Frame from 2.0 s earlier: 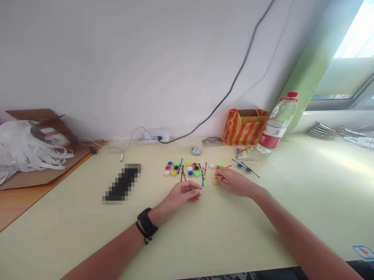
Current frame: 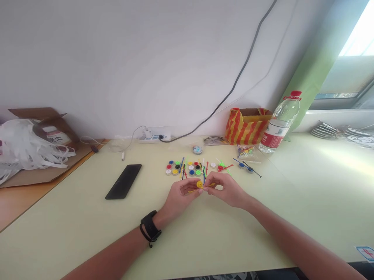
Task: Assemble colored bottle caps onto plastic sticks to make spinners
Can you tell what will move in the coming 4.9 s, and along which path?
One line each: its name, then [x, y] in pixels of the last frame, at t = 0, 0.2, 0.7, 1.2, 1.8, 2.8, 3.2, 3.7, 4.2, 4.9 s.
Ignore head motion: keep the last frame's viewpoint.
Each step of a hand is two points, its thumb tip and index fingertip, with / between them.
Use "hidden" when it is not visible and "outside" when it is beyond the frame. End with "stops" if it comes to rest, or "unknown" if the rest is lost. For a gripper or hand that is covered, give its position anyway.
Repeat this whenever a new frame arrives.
yellow bottle cap: [199, 184] [200, 187] [201, 187] [201, 189] [202, 188] [201, 184] [202, 188] [218, 178] hidden hidden
yellow plastic stick: [202, 186] [198, 190] [201, 189] [202, 190] [203, 189] [202, 185] [203, 190] [219, 177] hidden hidden
left hand: [203, 192]/[202, 183] [204, 193]/[204, 185] [203, 194]/[204, 186] [204, 194]/[204, 191] [201, 189]/[201, 183] [201, 186]/[199, 182] [202, 191]/[199, 185] [203, 190]/[202, 181] [204, 192]/[203, 191] [204, 193]/[203, 193]
right hand: [205, 189]/[207, 189] [205, 190]/[208, 189] [205, 191]/[211, 189] [208, 188]/[209, 187] [210, 178]/[207, 175] [208, 179]/[214, 188] [203, 192]/[210, 196] [217, 180]/[224, 185] [242, 170]/[247, 173] [234, 170]/[233, 173]

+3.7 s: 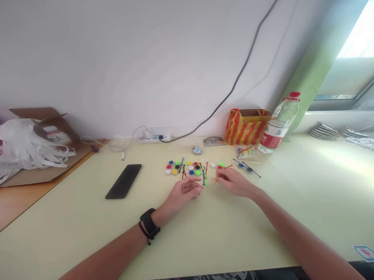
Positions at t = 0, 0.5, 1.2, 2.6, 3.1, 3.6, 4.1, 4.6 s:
yellow bottle cap: [217, 178] hidden hidden [244, 172] stops
yellow plastic stick: [219, 177] hidden hidden [245, 171] stops
red bottle cap: [220, 167] [220, 167] [220, 167] [201, 187] [200, 189] [199, 189] [202, 188] [199, 184]
red plastic stick: [227, 166] [227, 166] [226, 170] [200, 186] [196, 189] [201, 189] [200, 193] [198, 188]
left hand: [202, 190]/[202, 181] [203, 192]/[202, 191] [203, 193]/[203, 193] [204, 194]/[204, 185] [204, 194]/[203, 187] [203, 194]/[200, 191] [202, 189]/[202, 188] [196, 184]/[196, 180]
right hand: [216, 180]/[224, 184] [242, 170]/[246, 173] [234, 170]/[232, 173] [205, 189]/[203, 190] [206, 189]/[205, 189] [206, 191]/[204, 188] [206, 186]/[204, 181] [206, 184]/[205, 181]

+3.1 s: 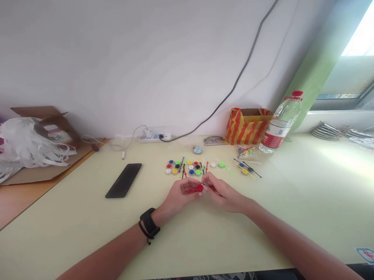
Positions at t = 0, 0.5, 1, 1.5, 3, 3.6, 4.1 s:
red bottle cap: [200, 188] [199, 189] [202, 188] [198, 183] [206, 182] [234, 165] hidden
red plastic stick: [196, 190] [201, 189] [200, 193] [199, 188] [206, 182] [233, 164] hidden
left hand: [204, 193]/[203, 186] [203, 193]/[200, 191] [202, 188]/[202, 187] [196, 184]/[196, 179] [202, 189]/[201, 185] [202, 188]/[202, 191] [203, 189]/[202, 191]
right hand: [206, 188]/[205, 189] [206, 190]/[204, 188] [206, 186]/[204, 181] [206, 183]/[205, 181] [208, 180]/[211, 185] [234, 168]/[234, 165] [231, 167]/[228, 166]

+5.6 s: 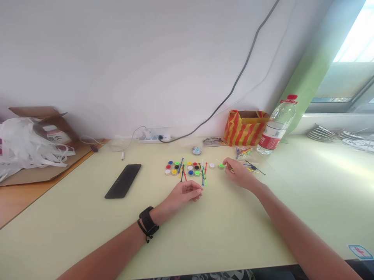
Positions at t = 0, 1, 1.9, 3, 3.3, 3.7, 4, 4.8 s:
green bottle cap: [221, 166] [199, 201] [198, 189] [199, 188] [199, 190] [201, 188] [201, 187] [198, 182]
green plastic stick: [230, 169] [209, 197] [197, 190] [201, 188] [204, 189] [204, 185] [199, 190] [198, 184]
left hand: [203, 191]/[202, 193] [207, 205]/[208, 207] [205, 194]/[210, 187] [203, 193]/[200, 189] [203, 195]/[198, 191] [201, 188]/[203, 185] [199, 188]/[202, 183] [197, 184]/[198, 179]
right hand: [228, 170]/[225, 168] [211, 197]/[208, 200] [202, 188]/[204, 186] [203, 191]/[204, 189] [203, 191]/[204, 188] [205, 187]/[206, 186] [205, 184]/[206, 184] [205, 183]/[203, 180]

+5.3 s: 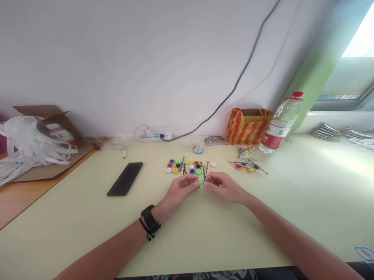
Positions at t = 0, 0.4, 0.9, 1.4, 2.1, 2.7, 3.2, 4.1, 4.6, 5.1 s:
green bottle cap: [200, 183] [202, 183] [206, 183] [238, 168] hidden hidden hidden hidden [242, 168] [242, 168]
green plastic stick: [201, 184] [202, 184] [206, 182] [236, 166] hidden hidden hidden hidden [242, 167] [242, 167]
white bottle cap: [213, 164] [213, 164] [213, 164] [213, 164] [213, 164] [213, 164] [213, 164] [213, 164] [211, 192] [200, 196]
white plastic stick: [224, 162] [224, 162] [224, 162] [224, 162] [224, 162] [224, 166] [223, 161] [221, 166] [215, 188] [209, 190]
left hand: [199, 184]/[200, 179] [200, 185]/[200, 180] [202, 187]/[201, 180] [203, 187]/[202, 186] [204, 189]/[203, 188] [204, 190]/[202, 189] [204, 189]/[203, 189] [205, 191]/[204, 190] [208, 204]/[210, 191] [208, 202]/[204, 200]
right hand: [205, 184]/[208, 188] [204, 187]/[207, 191] [210, 187]/[216, 191] [239, 175]/[243, 176] [229, 171]/[226, 162] [230, 171]/[226, 171] [227, 165]/[227, 168] [228, 170]/[222, 170] [223, 184]/[226, 189] [212, 185]/[214, 191]

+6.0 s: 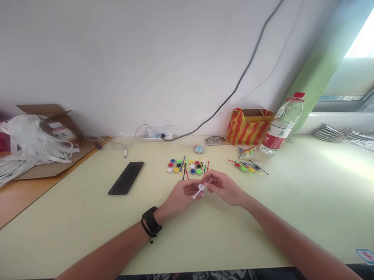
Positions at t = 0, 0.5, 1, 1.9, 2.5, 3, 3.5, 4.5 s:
left hand: [207, 195]/[208, 186] [206, 191]/[209, 184] [205, 190]/[205, 187] [204, 191]/[203, 189] [201, 184]/[200, 180] [199, 182]/[198, 179] [198, 182]/[198, 178] [200, 186]/[197, 186]
right hand: [204, 184]/[204, 184] [203, 185]/[203, 184] [204, 186]/[204, 183] [208, 187]/[207, 184] [208, 181]/[203, 175] [211, 175]/[221, 189] [241, 161]/[246, 160] [227, 162]/[226, 166]

